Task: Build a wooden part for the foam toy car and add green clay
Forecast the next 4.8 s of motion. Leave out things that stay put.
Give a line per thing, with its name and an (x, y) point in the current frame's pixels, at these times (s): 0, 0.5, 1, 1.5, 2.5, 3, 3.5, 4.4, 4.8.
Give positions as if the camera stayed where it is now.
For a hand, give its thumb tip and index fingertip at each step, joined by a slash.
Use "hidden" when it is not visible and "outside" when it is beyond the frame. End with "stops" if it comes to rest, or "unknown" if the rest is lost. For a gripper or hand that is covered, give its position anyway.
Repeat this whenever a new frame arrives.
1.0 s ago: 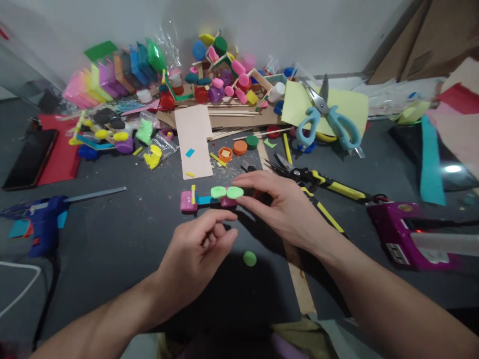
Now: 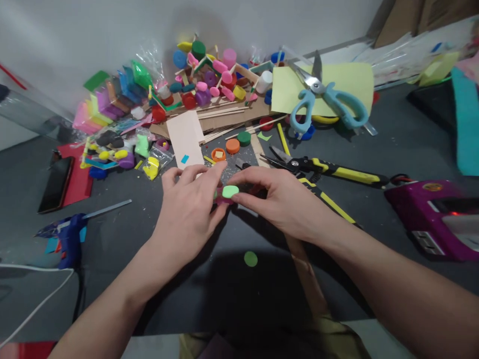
oval piece of green clay: (231, 191) (227, 193) (226, 192) (224, 193) (225, 201) (220, 218) (215, 228) (211, 227) (198, 220)
left hand: (223, 196)/(227, 167) (218, 194)/(225, 166) (221, 193)/(226, 169) (220, 194)/(225, 169) (217, 203)/(210, 180) (225, 212)/(221, 211) (223, 223)/(218, 224) (215, 222)/(214, 223) (197, 209)/(197, 214)
right hand: (234, 193)/(224, 189) (229, 194)/(219, 189) (232, 195)/(219, 184) (229, 196)/(220, 189) (228, 205)/(223, 195) (222, 227)/(219, 217) (221, 226)/(219, 234) (217, 223)/(212, 223) (249, 188)/(249, 196)

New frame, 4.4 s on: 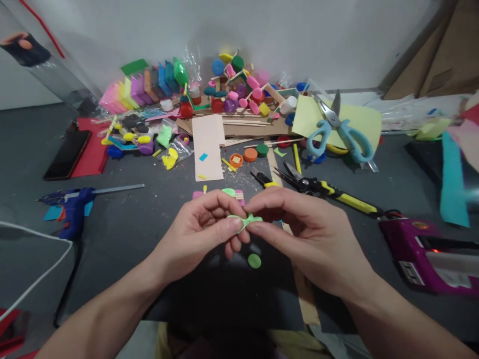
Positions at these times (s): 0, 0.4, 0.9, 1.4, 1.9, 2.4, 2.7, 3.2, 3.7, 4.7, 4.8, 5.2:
oval piece of green clay: (241, 221) (230, 213) (227, 215) (229, 217) (231, 219) (223, 210) (218, 209) (209, 207) (213, 206) (244, 228) (224, 242) hidden
round lump of green clay: (254, 260) (254, 260) (249, 260) (244, 255) (240, 250) (209, 252) (211, 253) (215, 256) (220, 259) (239, 260) stops
left hand: (246, 217)/(242, 218) (232, 203)/(229, 207) (230, 199)/(225, 207) (234, 201)/(229, 209) (231, 202)/(231, 211) (220, 199)/(236, 206) (204, 194)/(225, 195) (189, 188)/(215, 188) (210, 193)/(223, 186) (185, 181)/(260, 185) (196, 184)/(258, 189) (177, 179)/(241, 175)
right hand: (246, 219)/(242, 217) (274, 195)/(273, 201) (257, 263)/(256, 266) (240, 257)/(246, 260) (250, 254)/(248, 253) (223, 256)/(213, 252) (200, 283)/(182, 245) (193, 313)/(178, 249) (228, 272)/(217, 271) (242, 229)/(233, 222) (236, 237)/(222, 226) (199, 312)/(179, 250)

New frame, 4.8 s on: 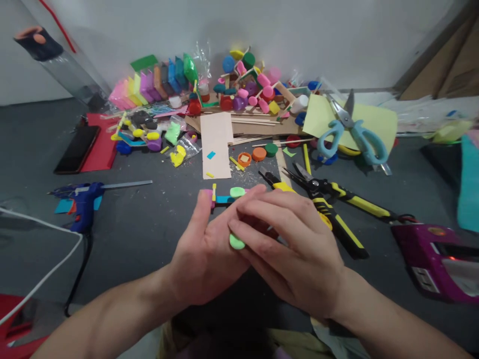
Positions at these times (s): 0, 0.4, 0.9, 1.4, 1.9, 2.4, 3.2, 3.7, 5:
oval piece of green clay: (237, 241) hidden hidden hidden (200, 242) (221, 244) (259, 221) (258, 216) (254, 215)
left hand: (208, 182)/(272, 189) (189, 176)/(254, 175) (191, 175)/(256, 185) (117, 169)/(215, 148) (130, 169)/(225, 155) (171, 174)/(250, 172) (262, 223)/(253, 207) (258, 219)/(260, 211) (253, 221)/(257, 217)
right hand: (249, 237)/(235, 225) (211, 310)/(191, 247) (207, 288)/(189, 242) (204, 338)/(170, 284) (216, 304)/(190, 255) (230, 250)/(218, 240) (261, 219)/(258, 220) (257, 216)/(255, 218) (257, 216)/(255, 219)

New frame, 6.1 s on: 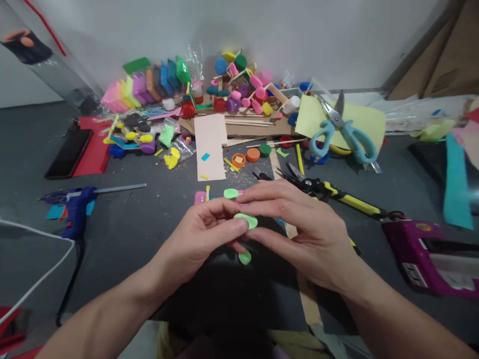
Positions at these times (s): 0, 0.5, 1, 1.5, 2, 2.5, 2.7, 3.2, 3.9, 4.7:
left hand: (253, 220)/(255, 219) (255, 224)/(256, 229) (249, 216)/(253, 230) (249, 212)/(247, 225) (253, 217)/(252, 232) (252, 219)/(257, 224) (249, 217)/(246, 232) (242, 218)/(248, 215) (241, 220)/(248, 218) (245, 216)/(249, 216)
right hand: (245, 228)/(235, 214) (243, 231)/(235, 222) (246, 230)/(235, 217) (244, 238)/(227, 192) (245, 228)/(229, 209) (240, 233)/(228, 214) (239, 234)/(235, 213) (249, 217)/(249, 218) (248, 212)/(249, 221) (249, 216)/(247, 221)

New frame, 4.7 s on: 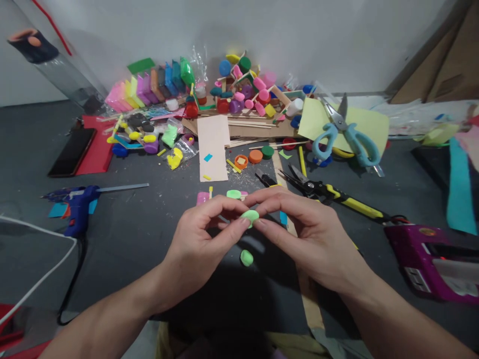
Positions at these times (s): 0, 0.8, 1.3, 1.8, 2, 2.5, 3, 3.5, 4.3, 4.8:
oval piece of green clay: (250, 215) (250, 216) (246, 215) (246, 216) (246, 216) (262, 193) (251, 195) (247, 197) stops
left hand: (248, 218)/(252, 218) (249, 219)/(253, 216) (252, 215)/(246, 213) (250, 211)/(244, 209) (250, 212)/(244, 211) (235, 206)/(234, 197) (235, 205)/(234, 179) (234, 204)/(234, 180) (235, 204)/(236, 184) (255, 231)/(250, 207)
right hand: (252, 218)/(250, 223) (251, 220)/(250, 221) (256, 217)/(239, 214) (249, 222)/(234, 209) (250, 221)/(238, 212) (263, 198)/(259, 189) (253, 197)/(247, 188) (248, 197)/(242, 192) (248, 199)/(244, 191) (252, 197)/(242, 195)

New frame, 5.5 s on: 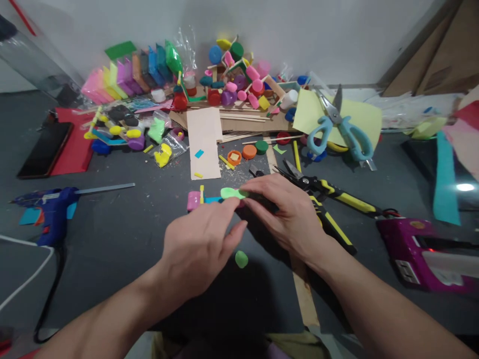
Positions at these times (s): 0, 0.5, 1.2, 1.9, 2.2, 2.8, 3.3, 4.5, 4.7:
left hand: (239, 219)/(237, 199) (227, 205)/(233, 196) (231, 207)/(232, 197) (251, 230)/(241, 198) (251, 231)/(238, 197) (232, 210)/(234, 193) (225, 199)/(224, 195) (227, 198)/(229, 191) (227, 198)/(228, 191)

